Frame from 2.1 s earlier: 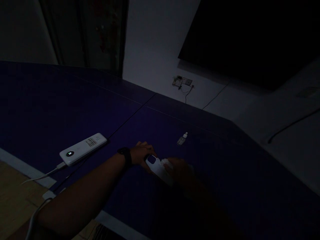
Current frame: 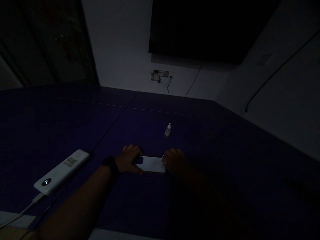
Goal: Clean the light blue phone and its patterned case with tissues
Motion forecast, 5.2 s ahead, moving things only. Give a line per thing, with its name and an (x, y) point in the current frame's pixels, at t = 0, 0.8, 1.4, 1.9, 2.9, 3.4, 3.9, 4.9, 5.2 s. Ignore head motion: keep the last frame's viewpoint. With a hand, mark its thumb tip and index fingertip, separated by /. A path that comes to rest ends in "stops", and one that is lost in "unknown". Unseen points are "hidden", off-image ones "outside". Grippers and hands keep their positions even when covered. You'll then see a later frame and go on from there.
light-colored phone case: (151, 164) (151, 164) (151, 164) (149, 164) (146, 162) (145, 160) (146, 158) (150, 159) (151, 162)
white tissue: (163, 159) (161, 158) (161, 161) (155, 170) (146, 170) (144, 167) (140, 165) (147, 161) (148, 164)
right hand: (165, 163)/(164, 164) (165, 165)/(160, 166) (164, 167)/(158, 167) (163, 173)/(154, 173) (152, 173)/(145, 173) (150, 177)/(139, 173) (147, 176)/(139, 174) (147, 176)/(143, 162) (149, 183)/(144, 171)

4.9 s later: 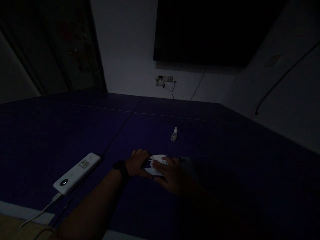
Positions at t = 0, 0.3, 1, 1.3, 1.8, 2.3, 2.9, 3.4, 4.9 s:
light-colored phone case: (158, 163) (159, 166) (159, 168) (157, 168) (159, 168) (159, 168) (164, 166) (158, 168) (158, 168)
white tissue: (155, 165) (156, 168) (170, 166) (165, 175) (168, 175) (169, 177) (148, 170) (169, 174) (167, 179)
right hand: (156, 180)/(151, 166) (158, 187)/(152, 174) (170, 178)/(172, 176) (165, 188)/(160, 178) (168, 179)/(169, 178) (169, 184)/(170, 179) (146, 188)/(145, 179) (170, 179)/(170, 178) (165, 191)/(165, 178)

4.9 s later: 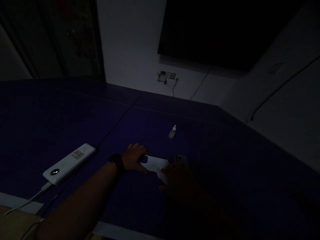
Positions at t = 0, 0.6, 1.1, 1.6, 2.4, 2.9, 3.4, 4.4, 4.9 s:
white tissue: (162, 175) (160, 173) (160, 177) (159, 175) (157, 172) (159, 175) (159, 170) (160, 167) (163, 158)
left hand: (148, 174)/(147, 158) (148, 174)/(147, 158) (148, 174)/(146, 159) (147, 174)/(147, 159) (147, 174)/(146, 158) (147, 173)/(147, 159) (147, 174)/(146, 159) (148, 174)/(147, 158) (145, 172)/(151, 153)
right hand: (160, 186)/(160, 173) (156, 179)/(159, 172) (157, 178)/(157, 173) unknown

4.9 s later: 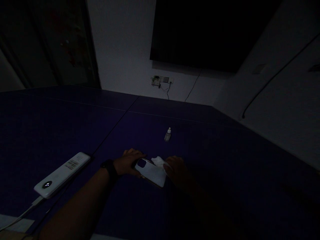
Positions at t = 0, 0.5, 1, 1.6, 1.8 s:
light-colored phone case: (150, 172) (149, 169) (151, 172) (163, 163) (165, 163)
white tissue: (159, 162) (168, 156) (168, 156) (182, 154) (177, 151)
left hand: (141, 177)/(147, 157) (143, 157)/(144, 150) (145, 198)/(158, 162) (168, 178)/(166, 156) (173, 177)/(167, 151)
right hand: (164, 164)/(164, 170) (171, 156)/(169, 163) (171, 157)/(168, 162) (185, 157)/(175, 152) (180, 155)/(171, 149)

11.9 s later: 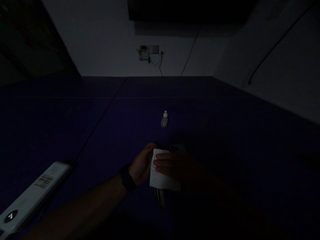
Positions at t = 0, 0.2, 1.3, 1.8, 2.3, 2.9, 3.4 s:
light-colored phone case: (159, 192) (159, 183) (159, 184) (157, 156) stops
white tissue: (162, 171) (159, 160) (159, 160) (164, 180) (164, 184) stops
right hand: (168, 183)/(154, 169) (166, 174)/(154, 160) (165, 172)/(153, 159) (168, 196)/(155, 182) (162, 199)/(156, 184) (161, 175)/(159, 167) (164, 175)/(159, 169)

